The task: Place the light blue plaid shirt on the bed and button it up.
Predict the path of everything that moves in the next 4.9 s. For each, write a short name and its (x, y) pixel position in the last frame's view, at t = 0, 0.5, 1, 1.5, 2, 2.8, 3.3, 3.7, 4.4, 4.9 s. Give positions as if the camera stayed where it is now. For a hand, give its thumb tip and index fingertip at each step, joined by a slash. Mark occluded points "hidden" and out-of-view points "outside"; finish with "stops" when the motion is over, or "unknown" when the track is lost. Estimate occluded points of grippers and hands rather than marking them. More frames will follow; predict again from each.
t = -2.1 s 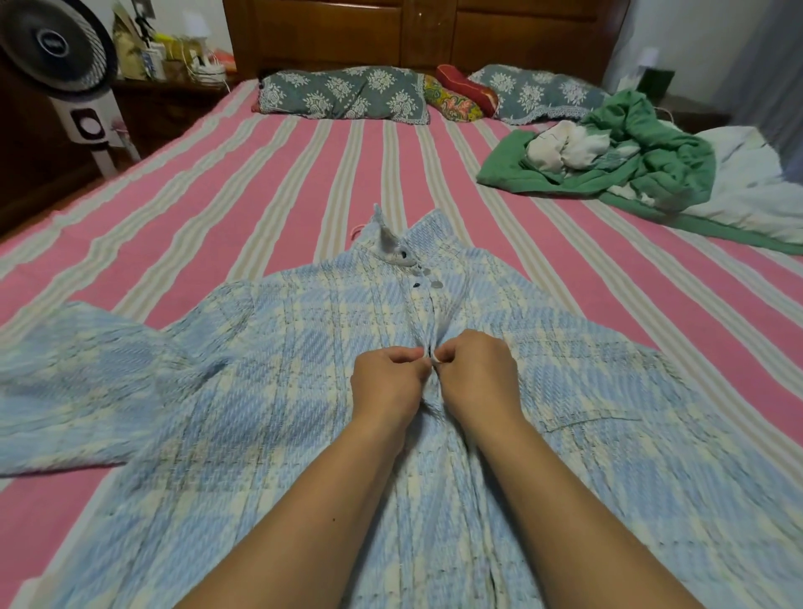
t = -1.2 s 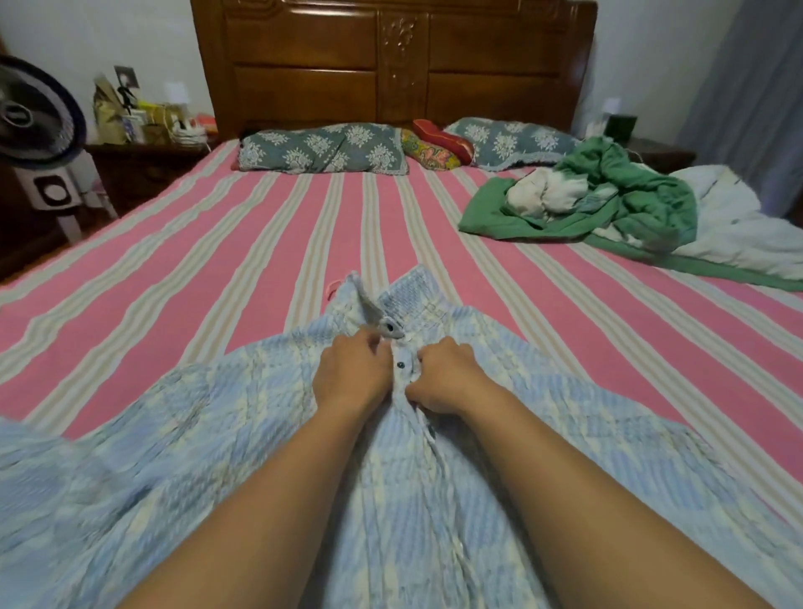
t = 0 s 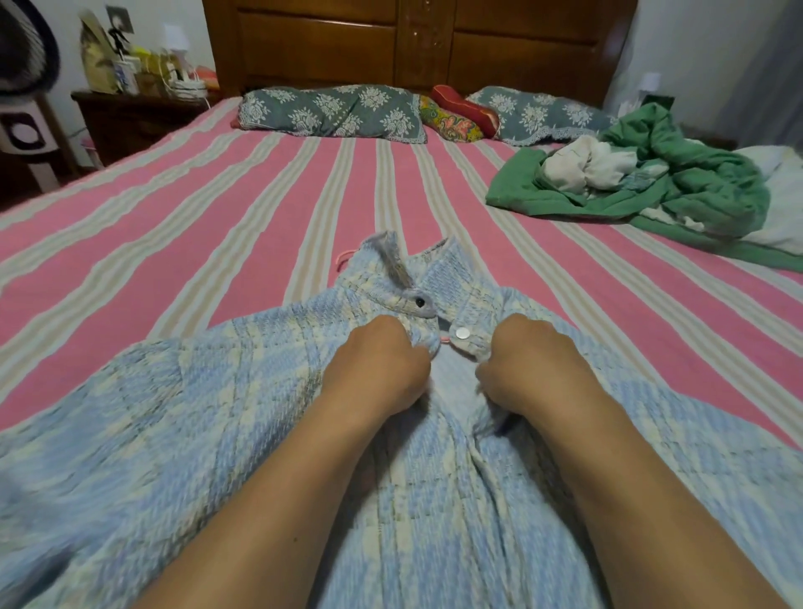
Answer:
light blue plaid shirt: (439, 502) (445, 490) (442, 488) (444, 487) (443, 493) (448, 487) (449, 478) (425, 468) (435, 471) (437, 478)
left hand: (414, 345)/(392, 358) (423, 340)/(421, 350) (429, 340)/(421, 348) (433, 340)/(430, 346) (421, 342)/(422, 345) (421, 347)/(422, 356) (414, 326)/(421, 342) (427, 290)/(434, 278) (426, 293)/(419, 317) (435, 288)/(435, 302)
right hand: (501, 366)/(510, 369) (490, 301)/(474, 320) (458, 311)/(458, 329) (446, 346)/(445, 336) (440, 345)/(446, 342) (498, 276)/(463, 230) (465, 317)/(475, 309) (464, 320)/(467, 313) (433, 314)/(438, 297) (432, 315)/(426, 303)

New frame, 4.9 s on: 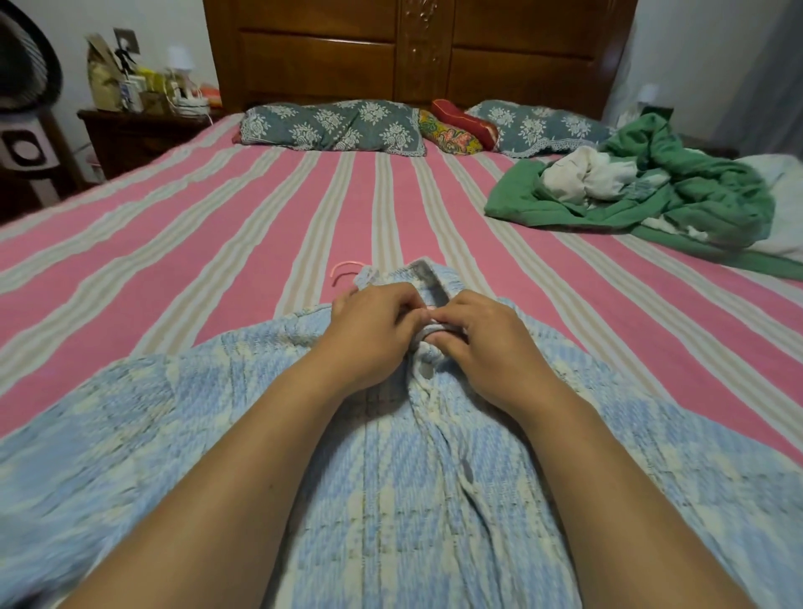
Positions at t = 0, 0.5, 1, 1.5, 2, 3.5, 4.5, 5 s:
light blue plaid shirt: (433, 502) (436, 506) (436, 509) (425, 496) outside outside outside outside
left hand: (428, 302)/(428, 316) (366, 301)/(385, 293) (431, 324)/(430, 333) (417, 335)/(386, 301) outside unknown
right hand: (425, 329)/(419, 318) (418, 333)/(427, 347) (479, 304)/(485, 281) (442, 332)/(468, 304) outside/(418, 532) unknown

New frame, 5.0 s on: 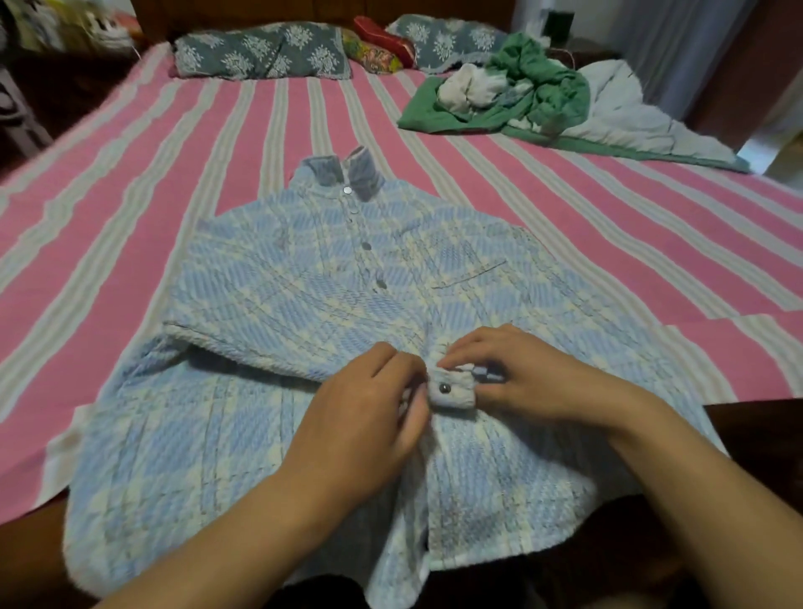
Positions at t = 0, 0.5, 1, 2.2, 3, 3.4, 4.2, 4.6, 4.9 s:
light blue plaid shirt: (389, 339) (381, 329) (386, 337) (387, 340) (393, 340) (390, 331) (380, 323) (372, 318) (356, 344)
left hand: (422, 389)/(422, 378) (428, 400)/(439, 375) (382, 389)/(395, 384) (357, 385)/(369, 361) (404, 348)/(403, 322) (452, 408)/(453, 367) (389, 421)/(434, 407) (437, 408)/(470, 375) (343, 335)/(367, 297)
right hand: (457, 392)/(431, 366) (471, 371)/(440, 366) (454, 325)/(441, 334) (391, 376)/(373, 374) (548, 323)/(525, 304) (675, 372)/(712, 413) (620, 389)/(688, 422) (778, 253)/(782, 246) outside

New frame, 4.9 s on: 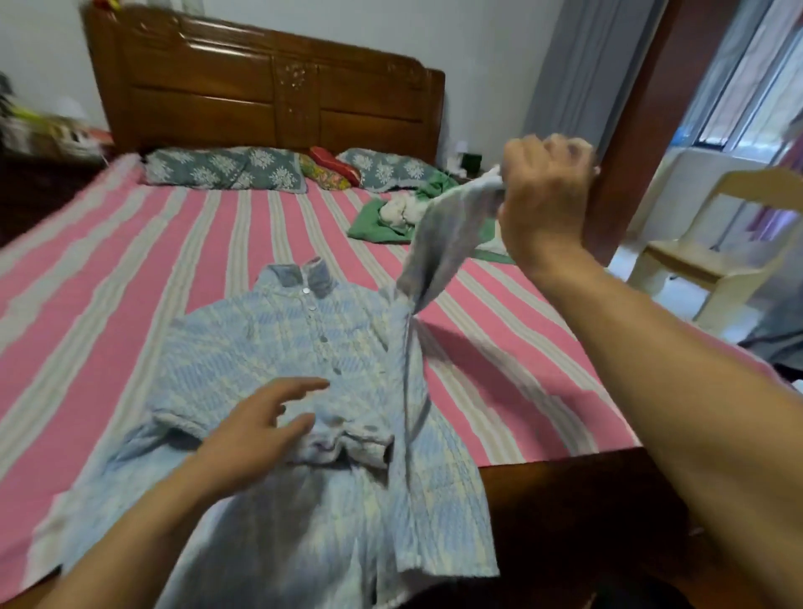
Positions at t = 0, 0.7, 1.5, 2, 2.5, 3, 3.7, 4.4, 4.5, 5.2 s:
left hand: (313, 412)/(333, 383) (167, 464)/(173, 439) (260, 431)/(246, 380) (268, 452)/(252, 456) (193, 474)/(185, 465) (206, 479)/(184, 487) (229, 473)/(174, 506) (235, 465)/(199, 471) (237, 470)/(202, 469) (234, 463)/(211, 461)
right hand: (534, 168)/(517, 164) (390, 394)/(369, 375) (305, 412)/(300, 411) (277, 441)/(288, 425) (226, 454)/(226, 439) (240, 500)/(225, 476) (259, 501)/(236, 471) (269, 495)/(240, 465) (267, 494)/(240, 467) (256, 485)/(239, 457)

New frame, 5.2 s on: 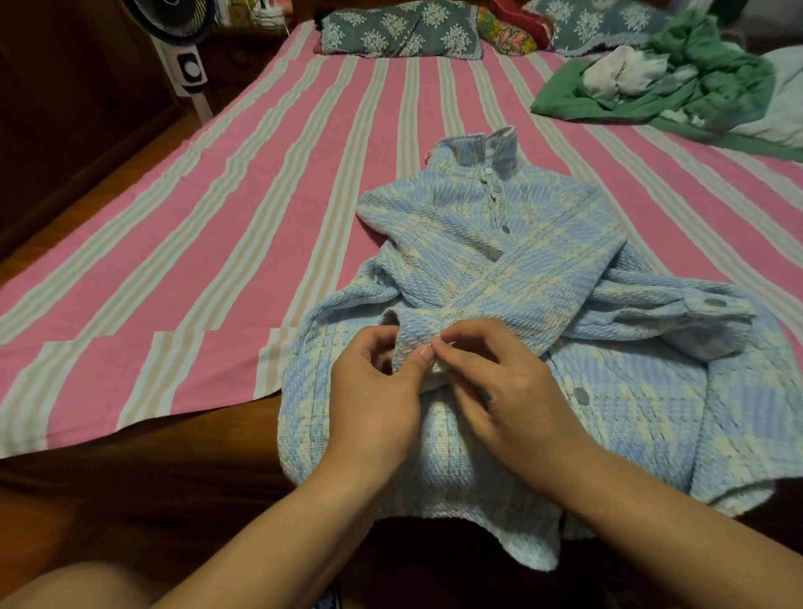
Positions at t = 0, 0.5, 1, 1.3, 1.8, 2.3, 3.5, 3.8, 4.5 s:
light blue plaid shirt: (521, 326) (531, 318) (506, 314) (494, 295) (499, 266) (503, 278) (517, 262) (518, 277) (522, 291)
pink hanger: (428, 158) (428, 158) (428, 158) (428, 158) (444, 108) (446, 134) (487, 182) (510, 192) (487, 204)
left hand: (430, 341)/(410, 332) (408, 293)/(381, 317) (457, 182)/(452, 178) (446, 217)/(437, 202) (444, 175)/(443, 159) (480, 154)/(438, 167) (466, 144)/(475, 148) (487, 147)/(492, 150) (457, 143)/(454, 148)
right hand: (450, 370)/(435, 336) (474, 349)/(456, 329) (542, 182)/(534, 170) (489, 135)/(529, 116) (539, 162)/(550, 167) (537, 179)/(534, 195) (603, 140)/(586, 114) (604, 159)/(593, 139) (590, 155)/(567, 181)

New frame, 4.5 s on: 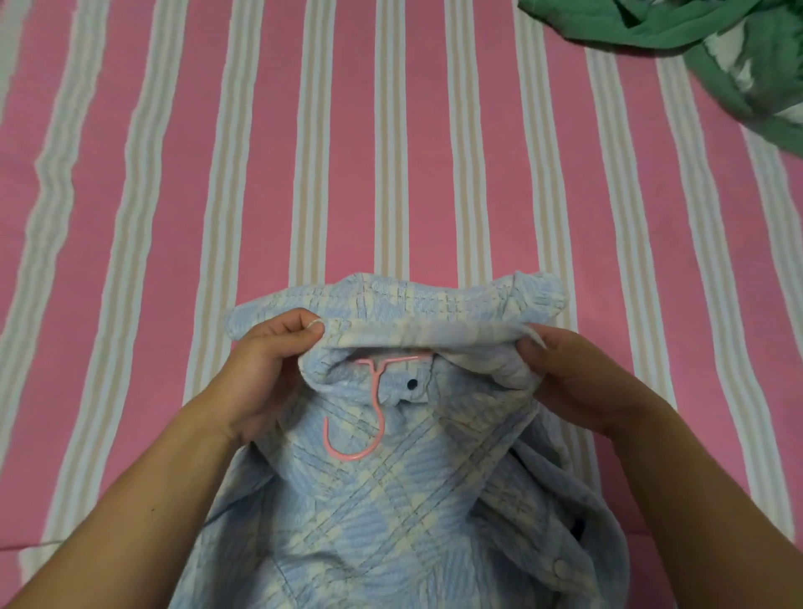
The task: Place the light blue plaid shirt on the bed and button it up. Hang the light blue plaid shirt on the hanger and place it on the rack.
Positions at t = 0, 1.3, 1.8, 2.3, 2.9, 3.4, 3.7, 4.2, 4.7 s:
light blue plaid shirt: (408, 477) (418, 483) (398, 481) (392, 581) hidden hidden hidden hidden hidden
pink hanger: (376, 383) (406, 367) (399, 369) (369, 349) hidden hidden hidden hidden hidden
left hand: (329, 331)/(326, 339) (363, 390)/(393, 348) (342, 373)/(335, 380) (305, 463)/(309, 404) unknown
right hand: (513, 333)/(485, 340) (485, 303)/(487, 292) (459, 375)/(413, 344) (379, 369)/(391, 359) unknown

